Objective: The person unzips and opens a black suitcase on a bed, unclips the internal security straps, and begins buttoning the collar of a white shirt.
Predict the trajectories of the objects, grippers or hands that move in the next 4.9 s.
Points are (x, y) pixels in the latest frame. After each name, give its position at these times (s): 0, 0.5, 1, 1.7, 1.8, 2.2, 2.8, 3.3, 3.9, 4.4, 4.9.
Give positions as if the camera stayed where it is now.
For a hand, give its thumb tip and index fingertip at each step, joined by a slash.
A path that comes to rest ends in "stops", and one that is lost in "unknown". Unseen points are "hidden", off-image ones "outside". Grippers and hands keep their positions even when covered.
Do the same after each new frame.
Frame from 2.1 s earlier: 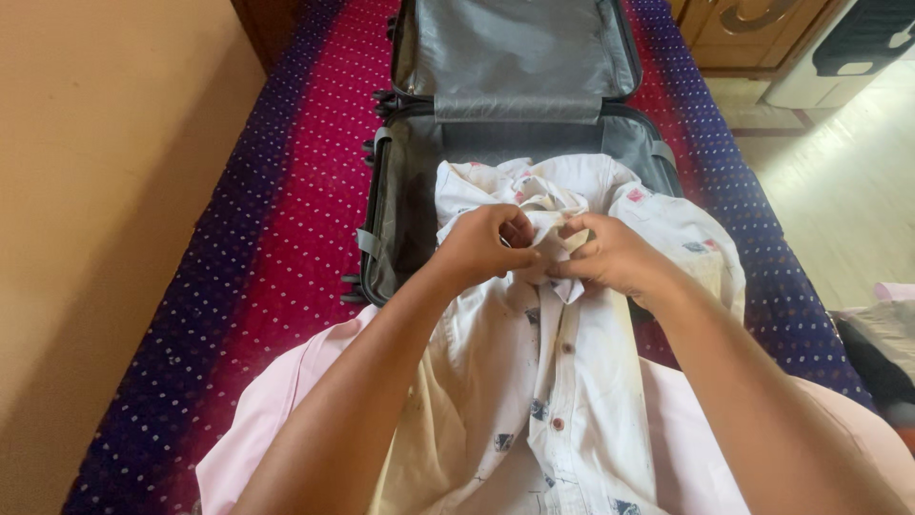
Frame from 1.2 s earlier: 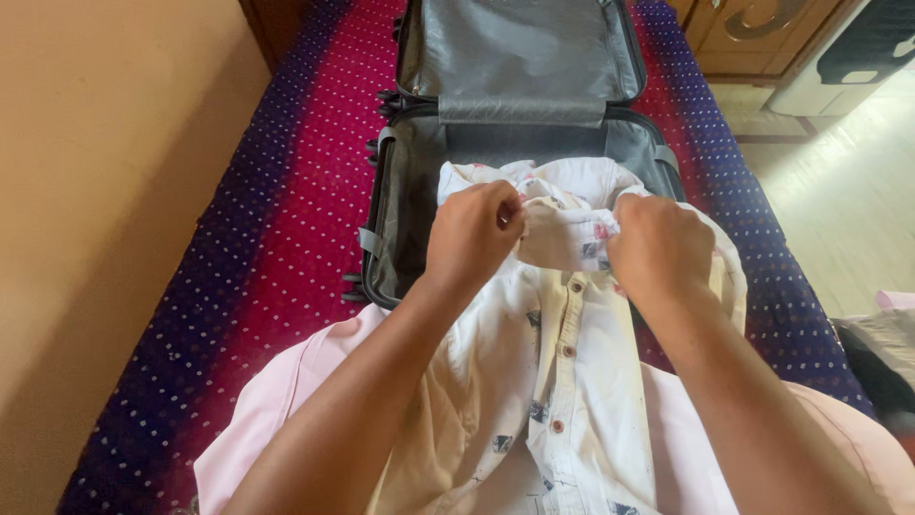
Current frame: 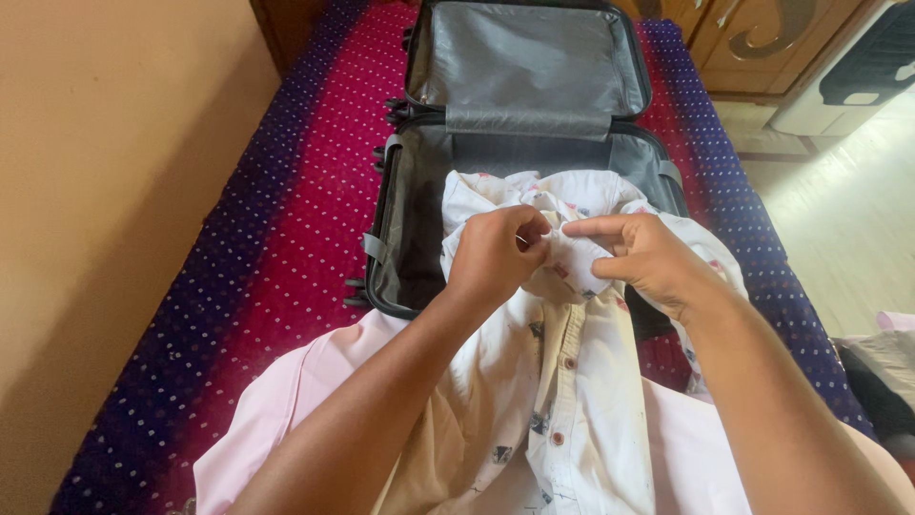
left hand: (545, 245)/(543, 231) (547, 242)/(541, 231) (565, 247)/(562, 232) (568, 255)/(569, 237) (565, 256)/(564, 236) (555, 252)/(556, 233) (558, 242)/(546, 229) (556, 243)/(547, 233) (562, 245)/(553, 237) (551, 236)/(550, 240) (547, 239)/(547, 224)
right hand: (599, 275)/(564, 234) (594, 283)/(567, 216) (578, 267)/(563, 210) (583, 259)/(576, 216) (584, 255)/(577, 215) (575, 249)/(569, 233) (576, 253)/(570, 237) (578, 255)/(567, 232) (564, 251)/(563, 230) (556, 256)/(560, 227) (560, 257)/(558, 228)

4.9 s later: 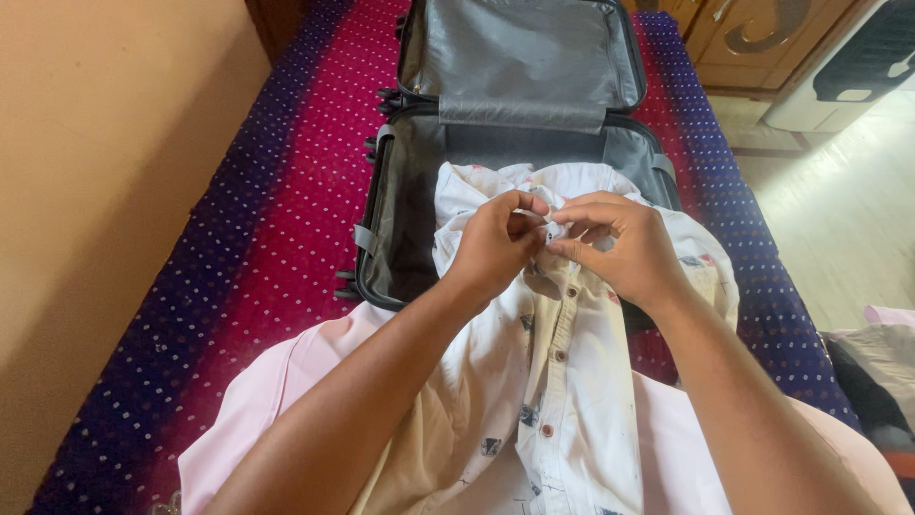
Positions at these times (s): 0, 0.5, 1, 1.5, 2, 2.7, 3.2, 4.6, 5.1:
left hand: (543, 231)/(544, 216) (549, 233)/(546, 215) (542, 231)/(536, 207) (545, 228)/(540, 210) (541, 227)/(529, 202) (558, 244)/(556, 208) (551, 233)/(534, 201) (560, 242)/(559, 228) (563, 255)/(560, 244)
right hand: (556, 249)/(555, 220) (563, 241)/(561, 212) (554, 242)/(558, 210) (560, 240)/(558, 219) (561, 238)/(560, 221) (567, 244)/(560, 232) (565, 238)/(563, 220) (571, 249)/(574, 233) (584, 256)/(584, 249)

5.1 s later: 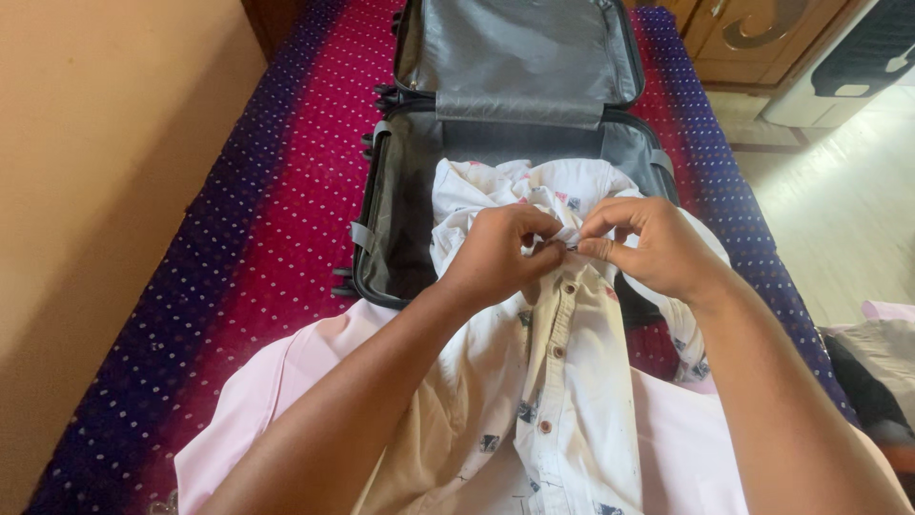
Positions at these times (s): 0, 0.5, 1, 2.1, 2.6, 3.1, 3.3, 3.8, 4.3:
left hand: (560, 250)/(557, 239) (566, 244)/(566, 248) (572, 246)/(572, 250) (553, 217)/(545, 228) (546, 219)/(543, 236) (547, 211)/(556, 227) (543, 217)/(552, 233) (507, 215)/(507, 213) (475, 215)/(440, 225)
right hand: (581, 251)/(581, 244) (587, 243)/(580, 235) (584, 242)/(580, 240) (559, 228)/(555, 230) (562, 229)/(557, 229) (563, 223)/(558, 224) (564, 224)/(555, 230) (551, 256)/(564, 194) (696, 270)/(741, 224)

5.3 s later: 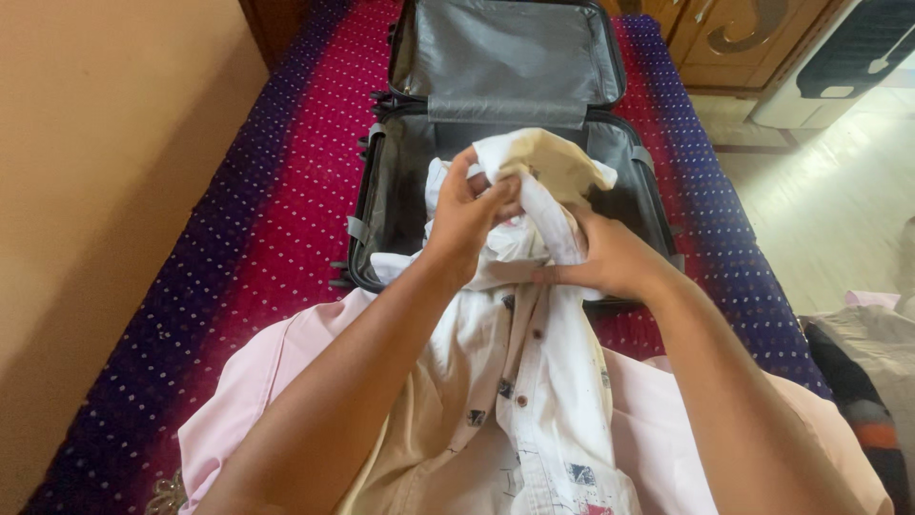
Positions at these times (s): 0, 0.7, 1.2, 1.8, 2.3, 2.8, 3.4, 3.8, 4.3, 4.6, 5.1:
left hand: (512, 184)/(493, 149) (542, 214)/(537, 224) (529, 220)/(532, 207) (533, 216)/(498, 226) (495, 191)/(496, 187) (511, 199)/(517, 184) (529, 210)/(536, 201) (523, 203)/(527, 195) (546, 235)/(533, 188) (521, 185)/(522, 190) (532, 190)/(517, 197)
right hand: (540, 271)/(557, 200) (555, 217)/(550, 234) (538, 246)/(561, 224) (570, 189)/(558, 211) (578, 213)/(572, 194) (565, 225)/(558, 177) (547, 224)/(535, 189) (545, 213)/(536, 195) (548, 214)/(547, 199) (564, 212)/(562, 194) (555, 214)/(554, 194)

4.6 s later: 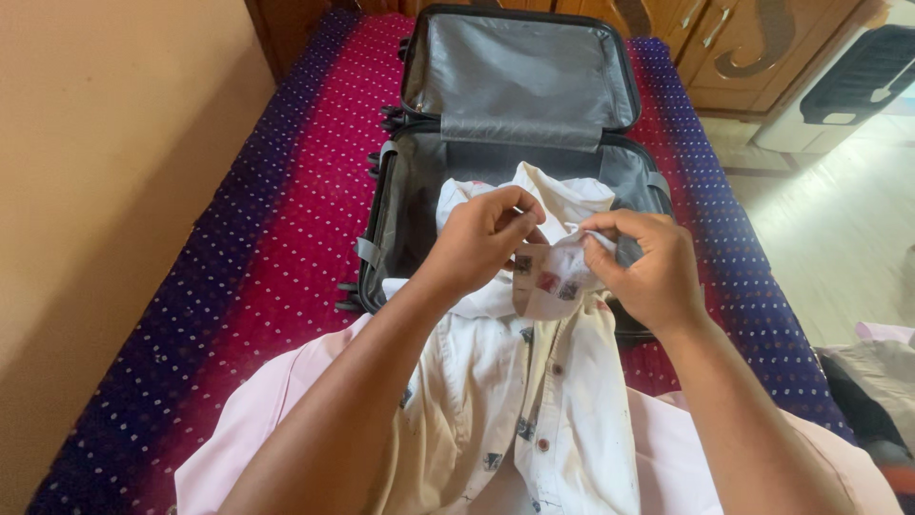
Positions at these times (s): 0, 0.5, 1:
left hand: (541, 216)/(541, 221) (552, 223)/(536, 228) (540, 269)/(523, 278)

